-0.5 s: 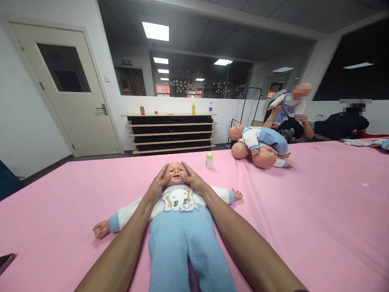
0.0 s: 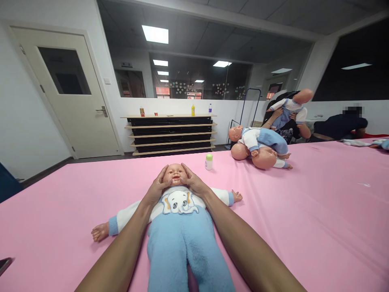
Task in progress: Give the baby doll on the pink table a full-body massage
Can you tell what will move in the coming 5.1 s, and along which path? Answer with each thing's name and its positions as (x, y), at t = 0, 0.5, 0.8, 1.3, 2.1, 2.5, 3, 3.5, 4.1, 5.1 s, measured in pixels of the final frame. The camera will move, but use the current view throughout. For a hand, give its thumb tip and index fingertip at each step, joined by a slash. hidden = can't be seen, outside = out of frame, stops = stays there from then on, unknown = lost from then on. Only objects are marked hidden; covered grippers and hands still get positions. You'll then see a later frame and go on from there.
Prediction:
right hand: (181, 180)/(183, 164) (182, 180)/(183, 164) (181, 179)/(183, 164) (183, 173)/(183, 164) (185, 172)/(183, 164) (180, 181)/(183, 164) (180, 185)/(184, 164) (181, 181)/(184, 164) (183, 174)/(183, 164) (182, 180)/(184, 164)

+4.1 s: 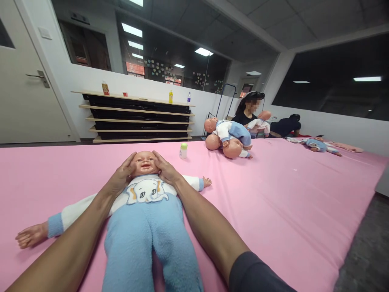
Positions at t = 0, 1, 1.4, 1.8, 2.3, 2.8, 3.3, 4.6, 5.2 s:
left hand: (139, 164)/(136, 153) (141, 166)/(136, 153) (144, 169)/(136, 153) (139, 165)/(136, 153) (139, 167)/(137, 153) (143, 170)/(136, 153) stops
right hand: (153, 162)/(155, 151) (151, 167)/(155, 151) (149, 168)/(154, 151) (150, 167)/(155, 151) (150, 168)/(154, 151) (149, 170)/(155, 151) (151, 166)/(154, 151) (149, 170)/(155, 152) (148, 170)/(155, 152)

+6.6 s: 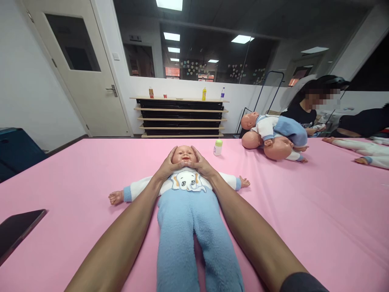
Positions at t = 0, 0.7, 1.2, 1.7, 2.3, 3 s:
left hand: (184, 162)/(177, 146) (183, 160)/(177, 146) (178, 155)/(176, 146) (175, 154)/(176, 148) (172, 162)/(172, 158) (133, 197)/(132, 187)
right hand: (189, 162)/(194, 147) (189, 162)/(193, 147) (191, 156)/(193, 146) (195, 152)/(193, 146) (199, 158)/(196, 156) (230, 188)/(230, 175)

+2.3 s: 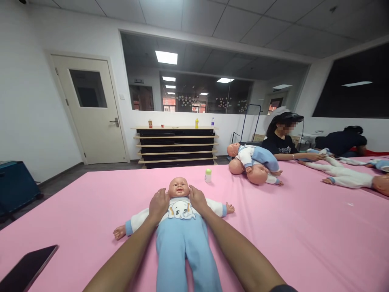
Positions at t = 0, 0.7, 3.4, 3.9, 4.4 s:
left hand: (168, 193)/(168, 189) (135, 227)/(133, 218) (130, 233)/(127, 223) (128, 235)/(128, 224) (128, 232)/(124, 218)
right hand: (191, 188)/(189, 185) (216, 214)/(217, 201) unknown

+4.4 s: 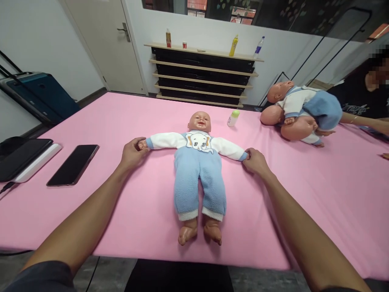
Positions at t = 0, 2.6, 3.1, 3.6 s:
left hand: (149, 150)/(145, 139) (185, 133)/(196, 131) (157, 135)/(152, 134) (187, 134)/(195, 129)
right hand: (246, 160)/(245, 155) (195, 150)/(195, 140) unknown

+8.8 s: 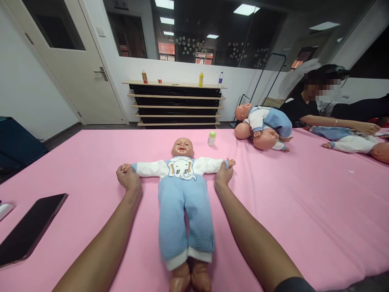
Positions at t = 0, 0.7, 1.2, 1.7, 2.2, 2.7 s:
right hand: (224, 163)/(230, 160) (205, 154)/(217, 143) (198, 157)/(200, 147) (217, 167)/(226, 154) (221, 190)/(221, 178) (212, 147)/(215, 141)

